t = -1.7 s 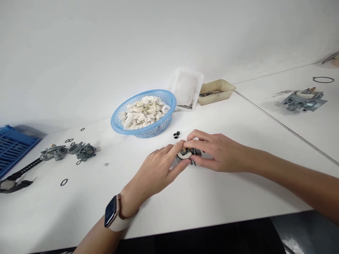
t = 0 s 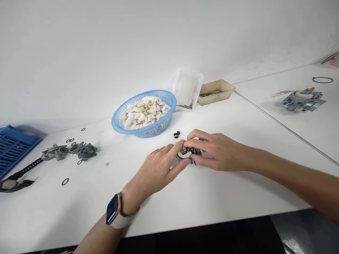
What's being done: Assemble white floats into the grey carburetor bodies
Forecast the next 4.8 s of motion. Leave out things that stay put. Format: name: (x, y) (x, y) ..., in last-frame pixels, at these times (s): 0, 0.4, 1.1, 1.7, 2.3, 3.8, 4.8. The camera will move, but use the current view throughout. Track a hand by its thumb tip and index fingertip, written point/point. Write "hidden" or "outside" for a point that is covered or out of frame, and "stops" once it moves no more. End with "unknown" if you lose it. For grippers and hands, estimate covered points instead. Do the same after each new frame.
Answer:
left hand: (189, 160)/(187, 145) (189, 160)/(187, 145) (189, 159)/(187, 145) (188, 161)/(187, 145) (188, 164)/(185, 144) (189, 165)/(187, 146) (190, 168)/(188, 151)
right hand: (193, 156)/(184, 151) (193, 156)/(185, 151) (193, 156)/(185, 151) (193, 156)/(185, 150) (193, 156)/(185, 150) (189, 156)/(188, 155) (192, 152)/(191, 157)

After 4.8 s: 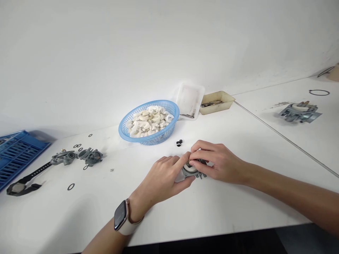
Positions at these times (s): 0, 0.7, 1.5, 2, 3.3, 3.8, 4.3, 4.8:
grey carburetor body with white float fitted: (193, 169) (193, 169) (191, 169) (191, 170) outside outside hidden hidden
left hand: (192, 176)/(191, 159) (192, 177)/(191, 158) (192, 178)/(191, 157) (193, 178)/(191, 159) (198, 185)/(192, 169) (200, 186)/(193, 171) (206, 191)/(190, 176) (202, 184)/(183, 177)
right hand: (195, 160)/(193, 165) (195, 158)/(192, 162) (205, 163)/(188, 159) (204, 165)/(188, 160) (315, 123)/(313, 112) (335, 126)/(334, 119) unknown

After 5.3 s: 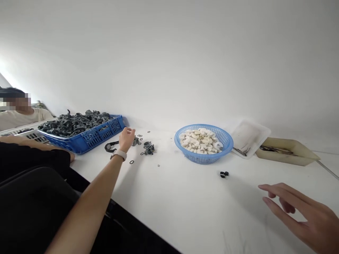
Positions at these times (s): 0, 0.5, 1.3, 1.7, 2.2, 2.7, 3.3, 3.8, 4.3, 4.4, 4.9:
grey carburetor body: (136, 141) (134, 139) (234, 172) (245, 193) (241, 200) (241, 206) (243, 209) (234, 201) (238, 206) (241, 208) (242, 206)
white plastic float: hidden hidden hidden hidden hidden hidden (209, 139) (234, 164) (244, 197) (242, 205) (243, 203)
left hand: (138, 129)/(135, 129) (138, 139)/(134, 136) (230, 180)/(227, 156) (244, 205)/(239, 177) (240, 221)/(243, 180) (240, 230)/(250, 190) (247, 227)/(250, 198) (228, 179)/(229, 177) (248, 228)/(237, 201) (249, 226)/(239, 198) (247, 221)/(237, 198)
right hand: (267, 203)/(262, 191) (267, 202)/(260, 189) (261, 199)/(255, 176) (254, 210)/(244, 176) (254, 221)/(239, 186) (240, 156)/(237, 142) (209, 143)/(207, 142) (232, 168)/(241, 175) (233, 194)/(250, 206) (233, 181)/(243, 183) (237, 150)/(240, 150)

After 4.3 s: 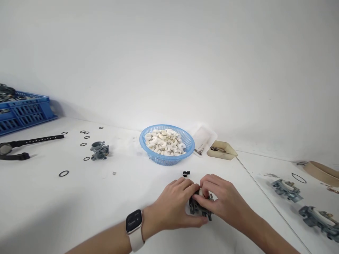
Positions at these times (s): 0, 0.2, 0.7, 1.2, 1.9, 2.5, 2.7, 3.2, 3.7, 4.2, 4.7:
grey carburetor body: (200, 205) (202, 206) (203, 204) (202, 205) (202, 204) (208, 201) stops
white plastic float: (205, 195) (203, 203) (202, 201) (203, 200) (202, 199) (203, 197) stops
small metal hinge pin: hidden hidden hidden hidden (209, 181) (208, 188) (207, 188) (209, 191) (210, 192) (210, 194) (210, 195)
left hand: (206, 223)/(199, 200) (207, 221)/(200, 197) (205, 217)/(197, 197) (207, 218)/(196, 197) (206, 211)/(200, 195) (203, 202)/(206, 192) stops
right hand: (197, 194)/(210, 203) (197, 182)/(203, 182) (196, 152)/(198, 151) unknown

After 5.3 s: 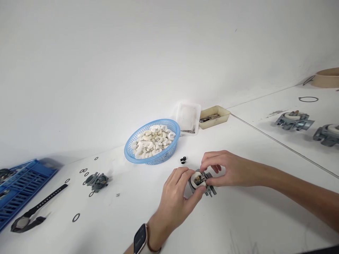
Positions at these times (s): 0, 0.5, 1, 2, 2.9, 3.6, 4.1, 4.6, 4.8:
right hand: (206, 183)/(202, 178) (206, 184)/(204, 181) (206, 184)/(204, 181) (206, 185)/(206, 182) (206, 185)/(207, 183) (206, 185)/(207, 183) (205, 185)/(208, 183) (205, 185)/(205, 183) (205, 185)/(204, 183)

